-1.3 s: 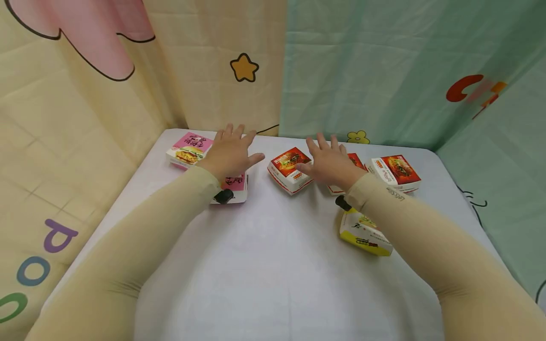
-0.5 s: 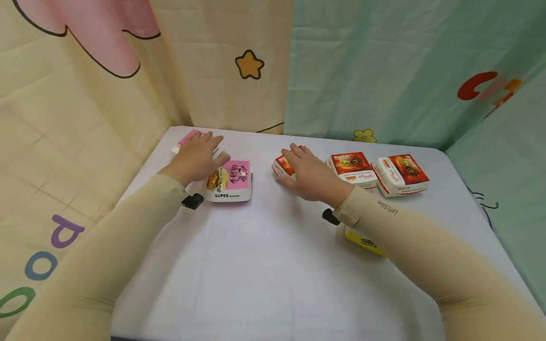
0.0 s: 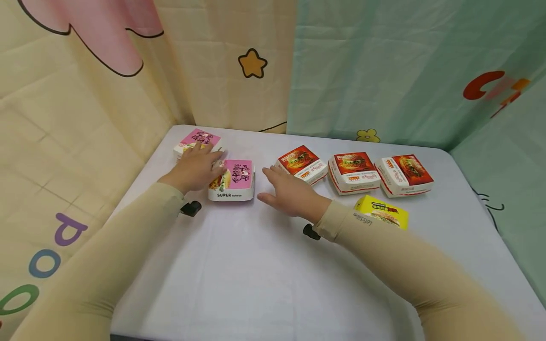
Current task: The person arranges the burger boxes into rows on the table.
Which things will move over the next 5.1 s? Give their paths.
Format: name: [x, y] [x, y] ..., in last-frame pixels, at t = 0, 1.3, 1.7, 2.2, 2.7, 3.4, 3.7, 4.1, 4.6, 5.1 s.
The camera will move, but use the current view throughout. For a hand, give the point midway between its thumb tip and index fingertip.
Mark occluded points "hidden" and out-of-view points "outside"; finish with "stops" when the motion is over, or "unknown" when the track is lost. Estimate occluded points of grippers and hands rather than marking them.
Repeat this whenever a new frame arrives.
pink burger box: [231, 180] [237, 188] [238, 192] [237, 197] [235, 203] [230, 208] [230, 208] [228, 208] [225, 207] [222, 203]
left hand: [223, 161] [226, 174] [225, 181] [222, 190] [219, 198] [217, 199] [219, 194] [218, 195] [217, 194] [212, 190]
right hand: [258, 184] [253, 192] [253, 194] [253, 197] [252, 197] [248, 199] [250, 199] [242, 205] [239, 203] [234, 207]

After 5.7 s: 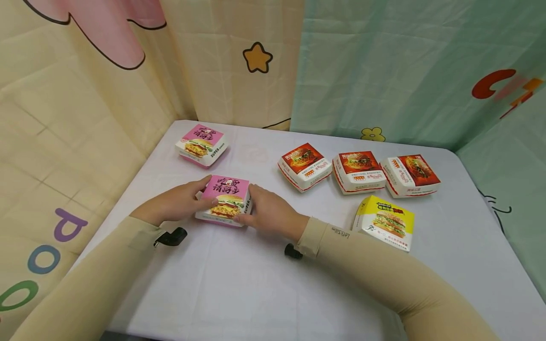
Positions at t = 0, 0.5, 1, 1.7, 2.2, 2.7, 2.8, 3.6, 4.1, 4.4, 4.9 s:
left hand: [213, 190] [213, 192] [212, 191] [212, 192] [212, 193] [211, 192] [212, 192] [210, 187] [184, 153] [176, 142] [182, 138]

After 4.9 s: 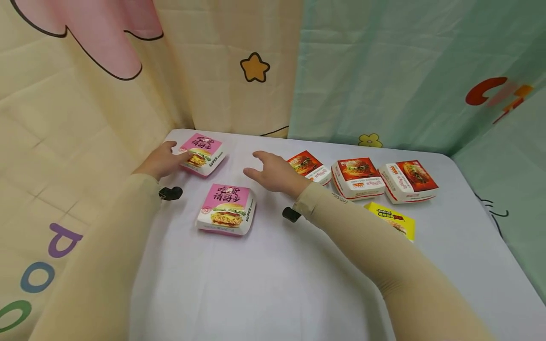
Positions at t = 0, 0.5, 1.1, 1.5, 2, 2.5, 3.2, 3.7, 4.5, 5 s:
pink burger box: [200, 153] [202, 154] [210, 156] [214, 157] [219, 157] [221, 157] [229, 157] [232, 158] stops
left hand: [179, 147] [184, 151] [192, 152] [198, 153] [203, 154] [205, 154] [212, 155] [214, 158] stops
right hand: [246, 162] [244, 164] [232, 165] [231, 170] [230, 171] [233, 168] [241, 167] [245, 167] stops

